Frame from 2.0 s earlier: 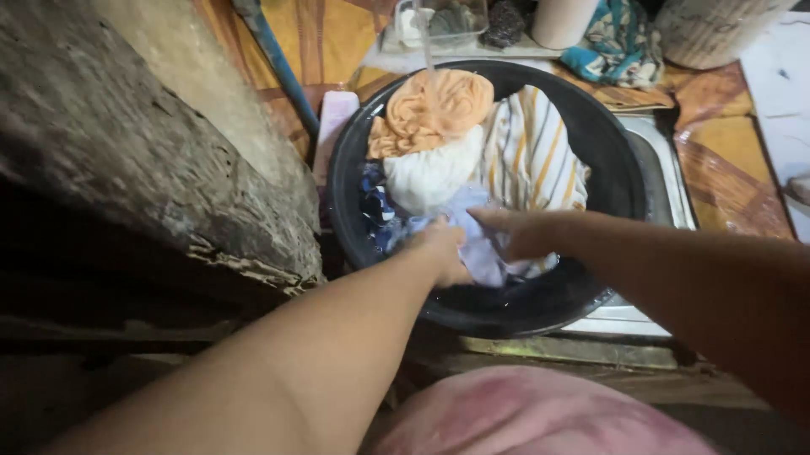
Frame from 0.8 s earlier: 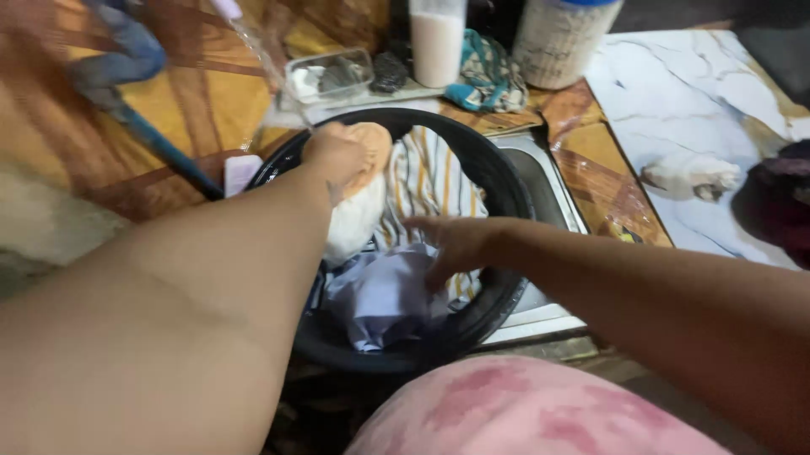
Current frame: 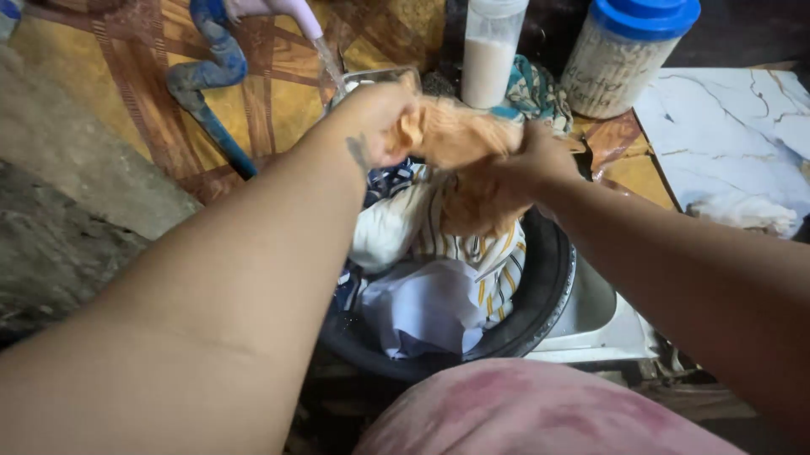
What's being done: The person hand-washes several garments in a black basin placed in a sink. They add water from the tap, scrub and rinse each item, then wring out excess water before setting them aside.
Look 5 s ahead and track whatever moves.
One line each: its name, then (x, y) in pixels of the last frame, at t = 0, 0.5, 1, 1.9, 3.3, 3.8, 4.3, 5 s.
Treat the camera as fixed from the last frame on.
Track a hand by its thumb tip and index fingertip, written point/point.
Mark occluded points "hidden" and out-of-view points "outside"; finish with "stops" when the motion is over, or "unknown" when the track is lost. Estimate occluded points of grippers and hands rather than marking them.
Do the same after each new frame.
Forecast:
lavender garment: (424, 307) (425, 310) (419, 304) (430, 278) (438, 283) (435, 289) (463, 287) (445, 220)
peach garment: (466, 154) (458, 181) stops
left hand: (418, 89)/(434, 96) (400, 270)/(396, 274) (416, 338)/(391, 275) (424, 241)/(427, 235) (440, 330)/(419, 274) (424, 335)/(411, 292) (431, 295)/(428, 282) (446, 179)/(469, 184)
right hand: (481, 173)/(512, 144) (443, 304)/(427, 282) (438, 314)/(424, 274) (441, 302)/(414, 273) (448, 327)/(429, 255) (459, 308)/(439, 271) (458, 279)/(444, 252) (441, 219)/(430, 181)

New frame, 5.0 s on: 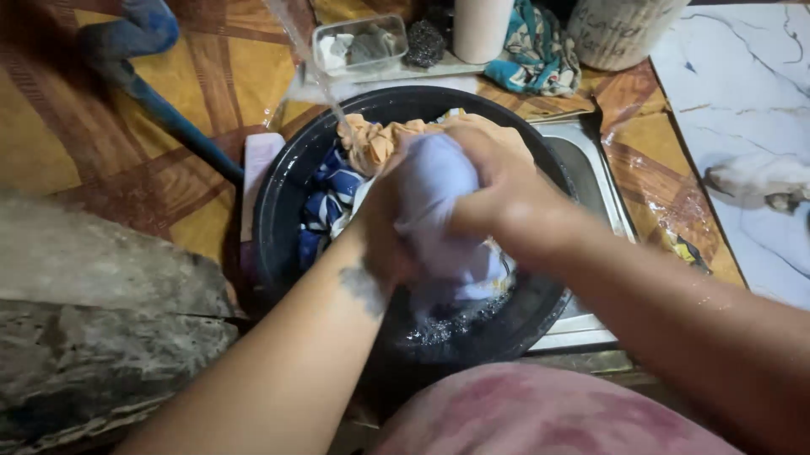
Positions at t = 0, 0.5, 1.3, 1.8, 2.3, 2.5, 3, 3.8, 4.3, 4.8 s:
lavender garment: (440, 215) (455, 251) (460, 259) (460, 240) (431, 229) (433, 259) (457, 267) (432, 278) (436, 253) (412, 192)
left hand: (440, 161)/(469, 164) (427, 276)/(410, 257) (413, 294)/(404, 282) (457, 162)/(477, 174) (440, 176)/(469, 197) (431, 195)/(456, 212) (433, 318)/(431, 278) (414, 300)/(394, 253) (444, 169)/(450, 184) (398, 149)/(442, 177)
right hand: (435, 216)/(421, 166) (476, 273)/(464, 179) (469, 334)/(460, 319) (487, 268)/(453, 215) (443, 204)/(440, 189) (448, 232)/(439, 229) (483, 343)/(437, 260) (450, 308)/(476, 295) (466, 286)/(445, 200) (406, 197)/(386, 153)

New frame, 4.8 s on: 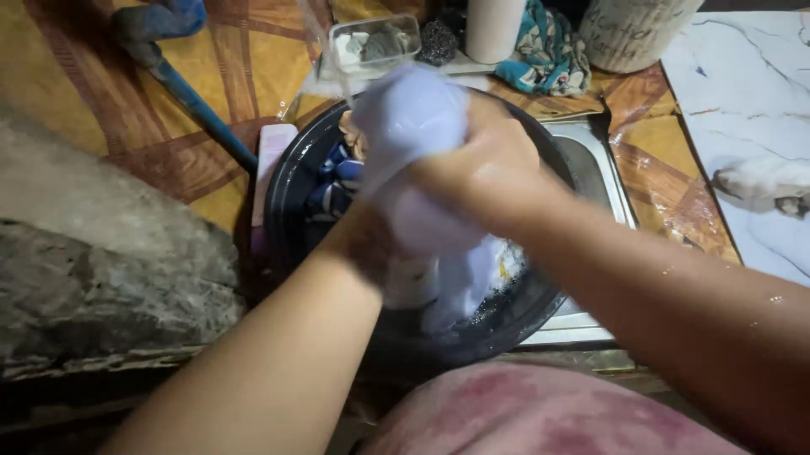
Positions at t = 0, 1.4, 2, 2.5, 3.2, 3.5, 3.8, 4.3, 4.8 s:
lavender garment: (424, 171) (460, 259) (457, 268) (443, 233) (443, 264) (441, 267) (442, 254) (439, 240) (454, 253)
left hand: (412, 129)/(452, 161) (438, 272)/(430, 230) (441, 260)/(431, 227) (415, 180)/(387, 160) (421, 279)/(424, 249) (416, 263)/(410, 224) (452, 150)/(448, 142) (461, 204)/(471, 173) (427, 259)/(429, 225)
right hand: (420, 171)/(402, 129) (484, 290)/(486, 279) (461, 223)/(448, 226) (490, 153)/(516, 129) (463, 302)/(473, 293) (473, 279)/(465, 262) (453, 232)/(435, 203) (374, 162)/(400, 163) (461, 292)/(441, 210)

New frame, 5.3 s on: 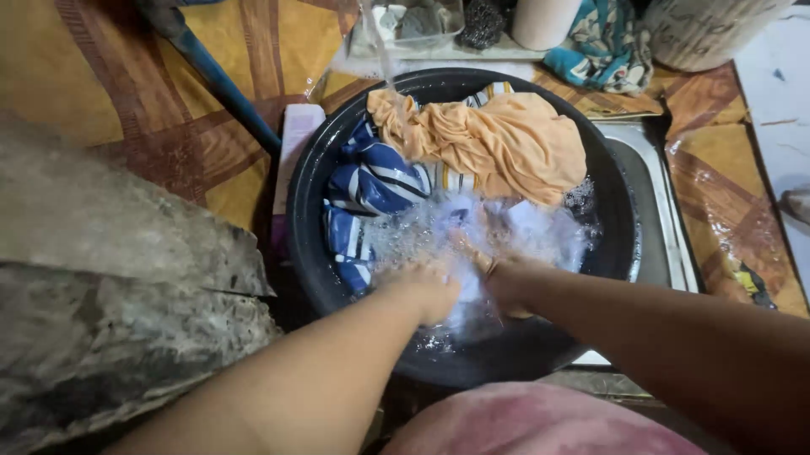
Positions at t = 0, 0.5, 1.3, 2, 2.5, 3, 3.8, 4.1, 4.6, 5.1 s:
lavender garment: (475, 246) (488, 272) (503, 178) (480, 232) (464, 237) (461, 246) (479, 177) (472, 217) (477, 237) (473, 237)
left hand: (451, 280)/(440, 265) (453, 258)/(456, 235) (461, 140)/(502, 163) (429, 239)/(404, 188) (449, 296)/(444, 260) (439, 310)/(439, 281) (463, 138)/(471, 135) (478, 157)/(494, 158) (465, 274)/(464, 229) (451, 288)/(451, 254)
right hand: (496, 323)/(466, 251) (492, 273)/(478, 237) (545, 169)/(511, 112) (524, 254)/(525, 184) (466, 284)/(464, 217) (484, 297)/(473, 257) (519, 212)/(499, 189) (480, 204)/(471, 185) (486, 315)/(480, 204) (517, 292)/(483, 234)

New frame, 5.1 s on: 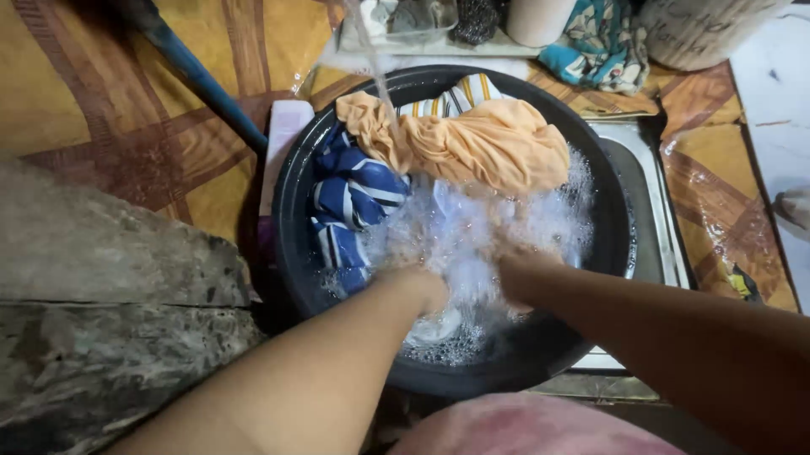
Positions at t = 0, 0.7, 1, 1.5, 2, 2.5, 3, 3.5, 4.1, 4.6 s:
lavender garment: (468, 246) (513, 305) (583, 208) (615, 306) (619, 178) (615, 203) (588, 234) (600, 342) outside outside
left hand: (446, 299)/(446, 263) (494, 172)/(477, 146) outside/(536, 18) (438, 118)/(523, 114) (382, 64)/(470, 60) (390, 74)/(463, 75) (541, 80)/(580, 73) (599, 209)/(591, 201) (656, 143)/(673, 135) outside
right hand: (513, 302)/(478, 243) (480, 326)/(498, 194) (523, 244)/(530, 213) (580, 67)/(541, 71) (681, 134)/(520, 139) (647, 19)/(566, 0) (492, 139)/(461, 156) (491, 183)/(465, 203) outside outside

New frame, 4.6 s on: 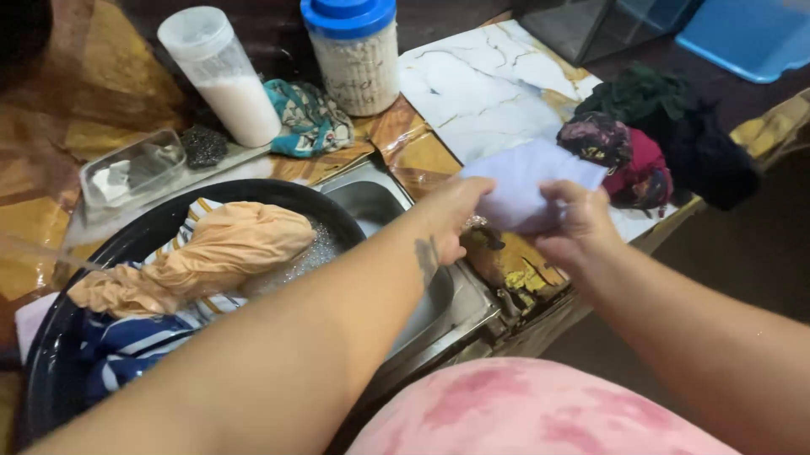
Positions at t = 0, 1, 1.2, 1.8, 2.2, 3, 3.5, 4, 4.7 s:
lavender garment: (529, 183) (441, 257) stops
white garment: hidden (270, 362) (254, 366) (130, 361) (72, 394) (282, 338) (108, 307) (188, 362) (284, 344)
left hand: (493, 183)/(477, 181) (290, 396)/(274, 361) (268, 406)/(270, 371) (157, 241)/(206, 251) (155, 258)/(205, 244) (258, 385)/(255, 372) (99, 186)/(170, 186) (219, 259)/(271, 255) (280, 378)/(264, 372)
right hand: (543, 183)/(552, 157) (295, 312)/(295, 310) (310, 364)/(310, 349) (233, 254)/(217, 276) (71, 348)/(111, 347) (356, 359)/(337, 350) (285, 332)/(263, 301) (165, 286)/(198, 281) (353, 351)/(336, 335)

